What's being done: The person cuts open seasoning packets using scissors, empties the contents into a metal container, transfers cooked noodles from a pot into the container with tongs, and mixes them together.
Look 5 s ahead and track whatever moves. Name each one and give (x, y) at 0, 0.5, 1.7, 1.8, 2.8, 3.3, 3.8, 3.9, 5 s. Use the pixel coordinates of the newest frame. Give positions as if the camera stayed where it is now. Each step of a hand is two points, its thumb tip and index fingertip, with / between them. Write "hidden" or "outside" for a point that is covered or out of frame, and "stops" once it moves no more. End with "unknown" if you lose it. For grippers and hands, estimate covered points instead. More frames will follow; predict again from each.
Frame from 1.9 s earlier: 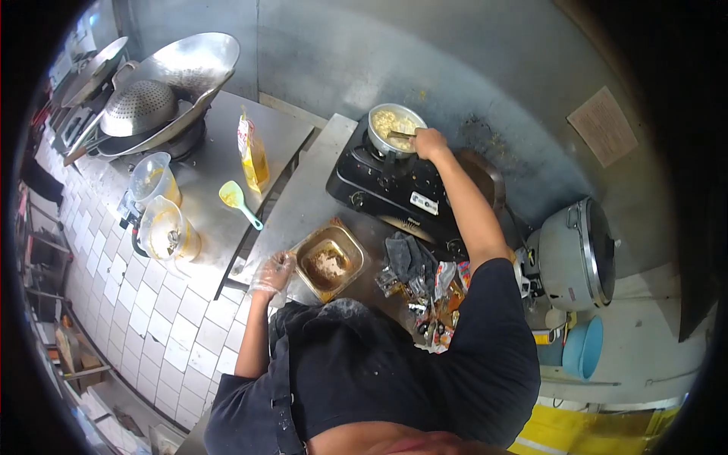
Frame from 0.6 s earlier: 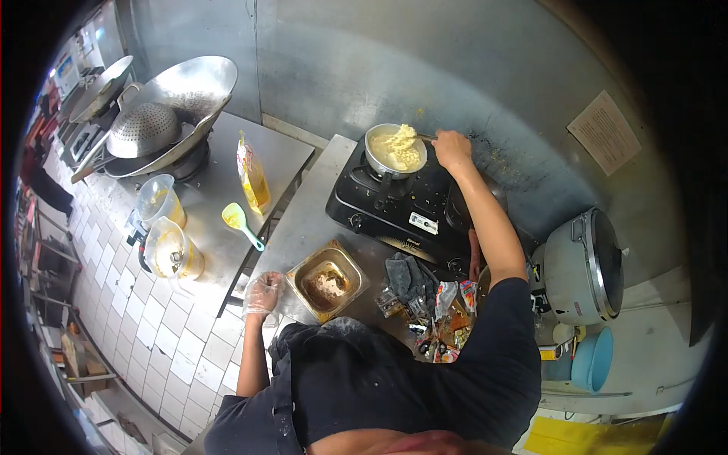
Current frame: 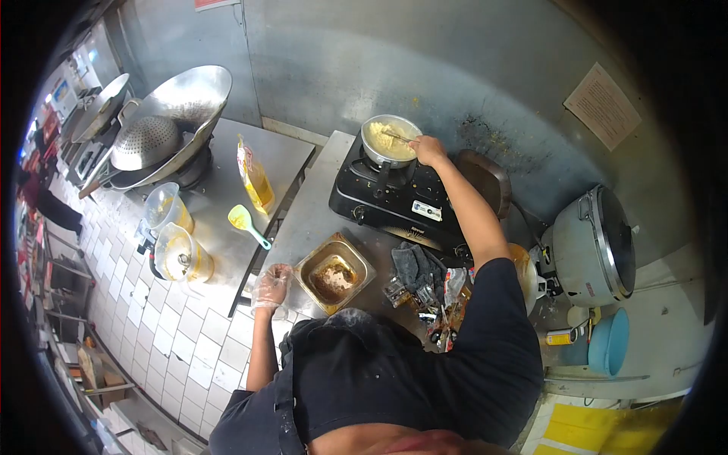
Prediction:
metal saucepan with black handle: (390, 140) (390, 140) (378, 153) (372, 156) (272, 264) (253, 294) (253, 291) (256, 288) (266, 272)
metal tongs: (399, 138) (417, 113) (421, 149) (417, 146) (306, 237) (271, 285) (276, 289) (283, 283) (365, 282)
cooked yellow noodles: (391, 139) (393, 128) (379, 154) (373, 157) (278, 260) (260, 288) (252, 295) (258, 292) (308, 272)
left hand: (289, 268)/(286, 270) (302, 228)/(300, 228) (356, 192)/(354, 202) (349, 197)/(349, 208) (285, 334)/(286, 345) (280, 359)/(281, 360) (279, 360)/(278, 362) (280, 359)/(278, 361) (286, 345)/(280, 349)
right hand: (410, 144)/(416, 144) (431, 122)/(436, 123) (433, 151)/(447, 147) (430, 151)/(444, 146) (328, 236)/(343, 226) (282, 289)/(287, 274) (286, 291)/(294, 288) (296, 287)/(305, 285) (379, 287)/(392, 278)

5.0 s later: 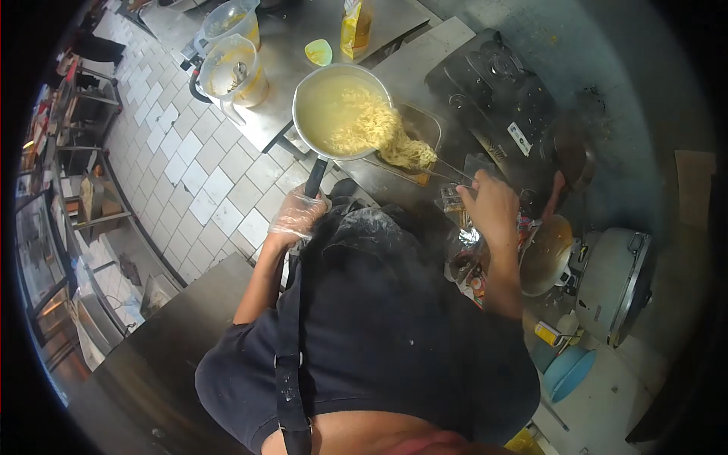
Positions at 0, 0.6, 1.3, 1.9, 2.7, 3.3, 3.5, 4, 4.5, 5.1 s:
metal saucepan with black handle: (342, 111) (348, 111) (355, 110) (356, 104) (364, 100) (372, 87) (373, 73) (459, 16) (517, 56) (517, 55)
metal tongs: (449, 172) (412, 143) (414, 144) (438, 169) (414, 135) (420, 109) (457, 133) (429, 172) (434, 180) (413, 157)
cooked yellow noodles: (384, 132) (372, 125) (375, 132) (407, 156) (406, 153) (406, 153) (406, 153) (415, 147) (419, 148) (406, 141)
left hand: (327, 204)/(318, 206) (334, 205)/(325, 206) (340, 202)/(330, 203) (337, 197)/(328, 196) (339, 196)/(333, 194) (343, 173)/(337, 173) (342, 152)/(336, 153) (418, 69)/(406, 76) (498, 91)/(491, 88) (374, 119)/(368, 119)
right hand: (462, 185)/(478, 182) (434, 151)/(457, 146) (438, 153)/(445, 173) (459, 182)/(469, 192) (421, 140)/(443, 139) (451, 132)/(453, 154) (478, 158)/(477, 180) (433, 184)/(449, 185) (437, 192)/(453, 191) (418, 163)/(426, 172)

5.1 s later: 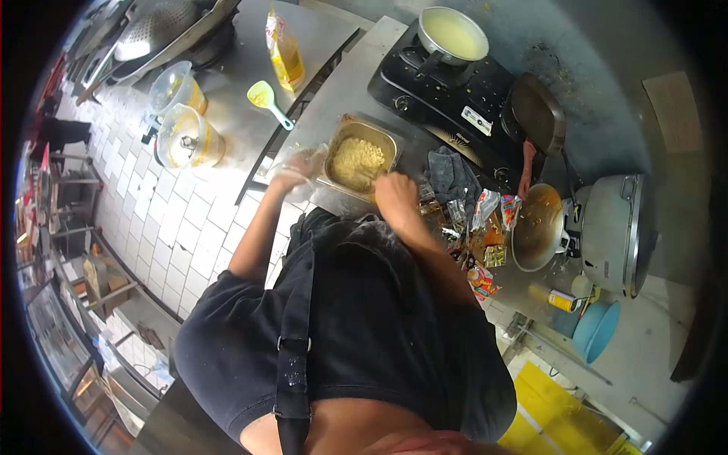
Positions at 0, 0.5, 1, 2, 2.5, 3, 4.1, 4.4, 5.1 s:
metal tongs: (370, 174) (385, 172) (393, 164) (384, 168) (409, 182) (385, 167) (380, 141) (373, 168) (391, 172)
square steel container: (359, 158) (363, 154) (372, 161) (375, 157) (375, 158) (372, 158) (365, 152) (364, 154) (381, 160)
cooked yellow noodles: (357, 162) (357, 158) (362, 168) (371, 159) (364, 163) (368, 160) (358, 159) (359, 167) (380, 181)
left hand: (324, 149)/(319, 149) (331, 177)/(335, 182) (343, 196)/(339, 189) (347, 181)/(349, 185) (348, 182)/(350, 188) (357, 186)/(354, 192) (334, 164)/(334, 164) (334, 164)/(332, 167) (358, 176)/(355, 171)
right hand: (375, 180)/(386, 185) (379, 181)/(389, 186) (399, 179)/(404, 179) (393, 178)/(404, 180) (417, 191)/(436, 180) (394, 177)/(404, 173) (392, 145)/(399, 137) (386, 172)/(393, 164) (405, 178)/(410, 176)

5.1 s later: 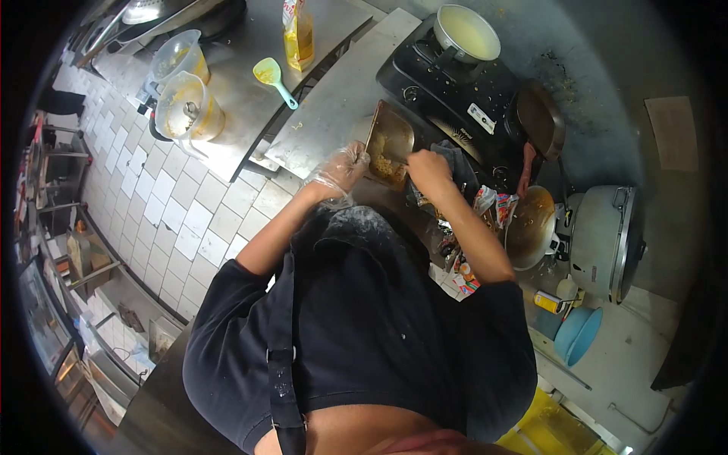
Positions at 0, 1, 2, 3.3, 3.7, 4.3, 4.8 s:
metal tongs: (397, 159) (399, 138) (423, 149) (353, 137) (370, 141) (360, 149) (387, 155)
square steel container: (389, 146) (379, 144) (379, 146) (347, 132) (345, 139) (356, 155) (353, 151)
cooked yellow noodles: (386, 166) (373, 151) (376, 150) (346, 136) (341, 141) (351, 158) (351, 152)
left hand: (367, 159)/(363, 154) (351, 157)/(344, 157) (348, 152)/(342, 155) (312, 143)/(310, 139) (308, 147)/(309, 135) (325, 157)/(326, 144) (318, 154)/(320, 143)
right hand: (410, 166)/(415, 165) (413, 145)/(422, 138) (432, 161)/(441, 156) (371, 152)/(376, 152) (382, 150)/(384, 152) (375, 158)/(388, 155) (390, 163)/(400, 166)

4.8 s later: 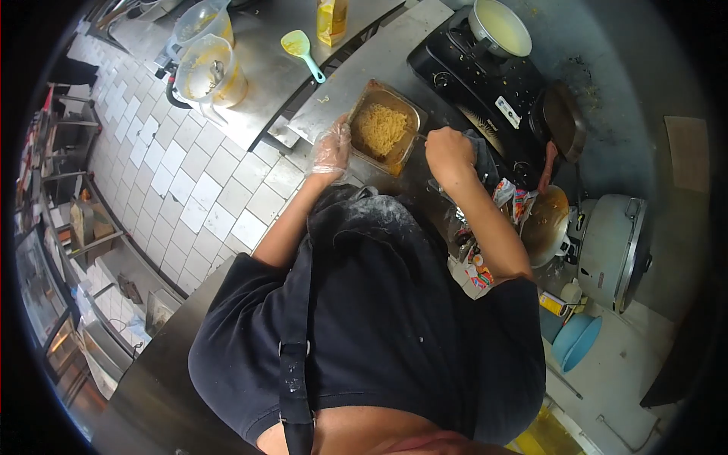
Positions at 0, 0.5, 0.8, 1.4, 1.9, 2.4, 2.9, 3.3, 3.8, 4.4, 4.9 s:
metal tongs: (417, 135) (378, 141) (380, 151) (399, 140) (365, 167) (161, 185) (82, 139) (57, 138) (55, 100) hidden hidden
square steel container: (383, 127) (378, 135) (379, 138) (388, 140) (347, 175) (144, 201) (78, 147) (55, 144) (52, 106) hidden hidden
cooked yellow noodles: (381, 129) (374, 138) (375, 141) (385, 147) (351, 183) (145, 206) (79, 150) (55, 146) (52, 108) hidden hidden
left hand: (348, 127)/(349, 116) (343, 135)/(347, 124) (347, 138)/(348, 126) (355, 117)/(353, 117) (311, 164)/(310, 162) (107, 199)/(130, 202) (66, 162)/(78, 163) (47, 161)/(54, 160) unknown
right hand: (420, 143)/(428, 147) (389, 147)/(400, 151) (394, 156)/(404, 160) (427, 149)/(432, 145) (376, 160)/(391, 165) (159, 181)/(179, 181) (77, 132)/(88, 122) (54, 135)/(61, 124) unknown

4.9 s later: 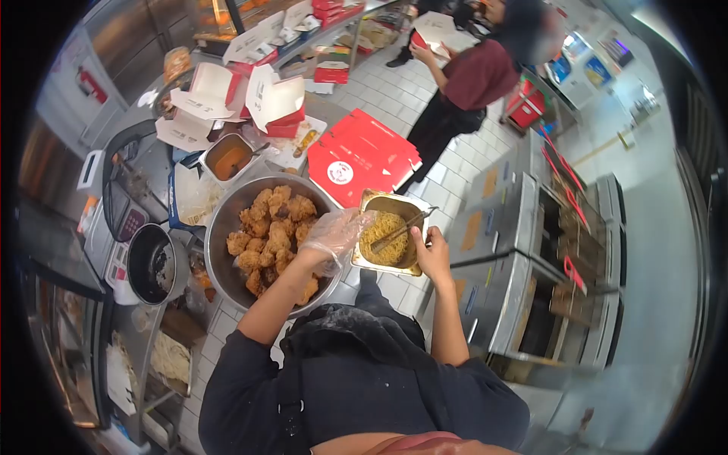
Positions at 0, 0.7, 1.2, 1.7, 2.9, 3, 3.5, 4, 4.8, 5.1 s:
metal tongs: (402, 230) (372, 160) (371, 180) (375, 176) (370, 179) (372, 177) (403, 172) (395, 167) (379, 167) (400, 166)
square steel container: (390, 233) (365, 169) (361, 173) (361, 172) (362, 172) (363, 170) (363, 170) (369, 168) (364, 166) (363, 166)
cooked yellow noodles: (384, 238) (362, 173) (362, 174) (361, 173) (358, 173) (358, 172) (367, 166) (367, 170) stops
left hand: (368, 218)/(363, 218) (335, 168)/(335, 171) (340, 183)/(337, 177) (341, 184)/(339, 178) (342, 183)/(335, 177) (344, 180)/(338, 174) (344, 181)/(339, 173) (354, 177)/(346, 169) (350, 174)/(344, 170) (350, 171)/(346, 167)
right hand: (413, 230)/(423, 239) (385, 148)/(390, 133) (385, 177)/(387, 164) (390, 174)/(395, 171) (381, 178)/(387, 179) (385, 177)/(390, 180) (412, 172)/(419, 170) (394, 166)/(404, 165) (396, 170)/(401, 180) (413, 169)/(424, 163)

